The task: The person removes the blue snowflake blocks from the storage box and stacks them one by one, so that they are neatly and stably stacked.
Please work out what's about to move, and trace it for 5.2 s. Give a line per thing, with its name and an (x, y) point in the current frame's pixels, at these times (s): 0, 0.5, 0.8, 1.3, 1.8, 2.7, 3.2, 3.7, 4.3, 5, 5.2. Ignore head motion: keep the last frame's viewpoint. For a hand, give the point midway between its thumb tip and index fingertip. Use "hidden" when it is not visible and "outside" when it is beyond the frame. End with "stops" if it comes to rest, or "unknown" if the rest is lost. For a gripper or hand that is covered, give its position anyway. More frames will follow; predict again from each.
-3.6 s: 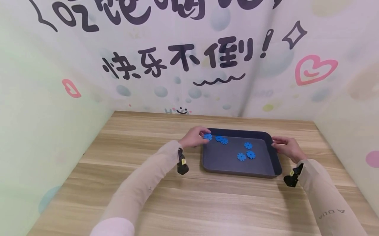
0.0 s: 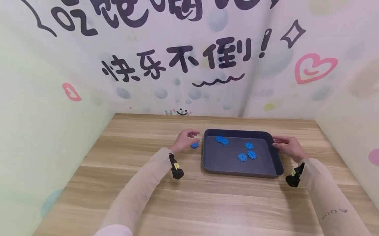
blue snowflake block: (243, 157) (243, 157) (243, 157) (243, 157) (243, 157) (241, 157) (238, 156) (237, 155) (235, 153) (228, 148) (225, 146)
left hand: (199, 136) (221, 144) (235, 150) (243, 153) (243, 153) (241, 156) (239, 156) (237, 155) (236, 153) (228, 148) (225, 146)

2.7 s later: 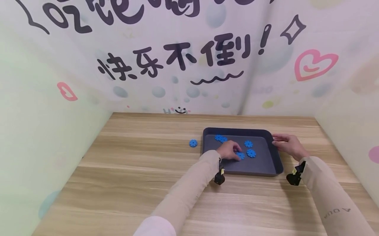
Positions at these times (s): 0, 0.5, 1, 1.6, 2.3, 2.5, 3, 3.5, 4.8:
blue snowflake block: (240, 155) (238, 155) (236, 154) (235, 152) (227, 147) (224, 145) (207, 139) (193, 140) (193, 142)
left hand: (240, 155) (238, 155) (237, 154) (235, 152) (227, 147) (225, 145) (208, 139) (194, 139) (194, 142)

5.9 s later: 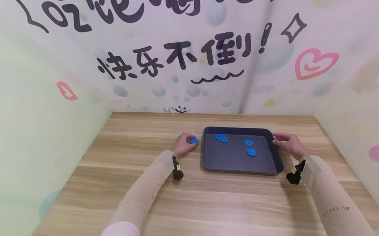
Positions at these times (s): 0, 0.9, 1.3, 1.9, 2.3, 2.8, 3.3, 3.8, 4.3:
left hand: (196, 141) (196, 141) (196, 141) (205, 137) (227, 141) (247, 146) (251, 151) (254, 153) (254, 154)

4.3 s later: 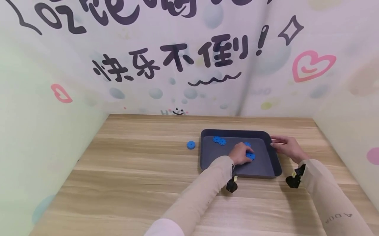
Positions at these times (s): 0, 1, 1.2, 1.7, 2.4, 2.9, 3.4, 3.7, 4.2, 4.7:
blue snowflake block: (250, 155) (251, 156) (249, 154) (245, 152) (234, 148) (228, 145) (214, 140) (202, 139) (190, 141) (191, 143)
left hand: (252, 156) (253, 156) (251, 155) (247, 154) (236, 149) (229, 146) (216, 141) (203, 139) (192, 141) (192, 143)

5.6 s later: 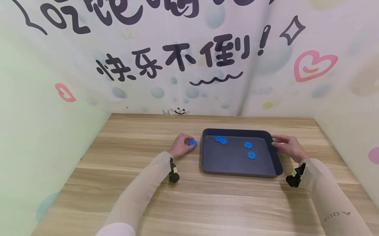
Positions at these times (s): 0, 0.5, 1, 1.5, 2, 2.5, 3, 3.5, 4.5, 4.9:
left hand: (194, 143) (194, 143) (195, 143) (203, 137) (228, 138) (246, 146) (253, 154) (253, 155) (251, 156) (249, 154)

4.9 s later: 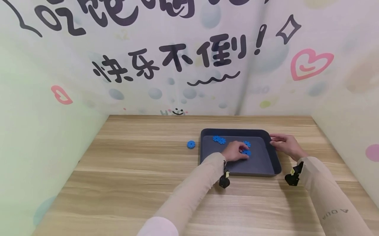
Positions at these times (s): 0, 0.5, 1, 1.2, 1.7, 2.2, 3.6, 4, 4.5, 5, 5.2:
blue snowflake block: (246, 153) (236, 149) (221, 144) (214, 141) (195, 138) (191, 141) stops
left hand: (248, 153) (238, 150) (223, 145) (215, 142) (197, 139) (193, 142) (192, 142) (196, 136) (217, 137) (241, 143) (246, 144)

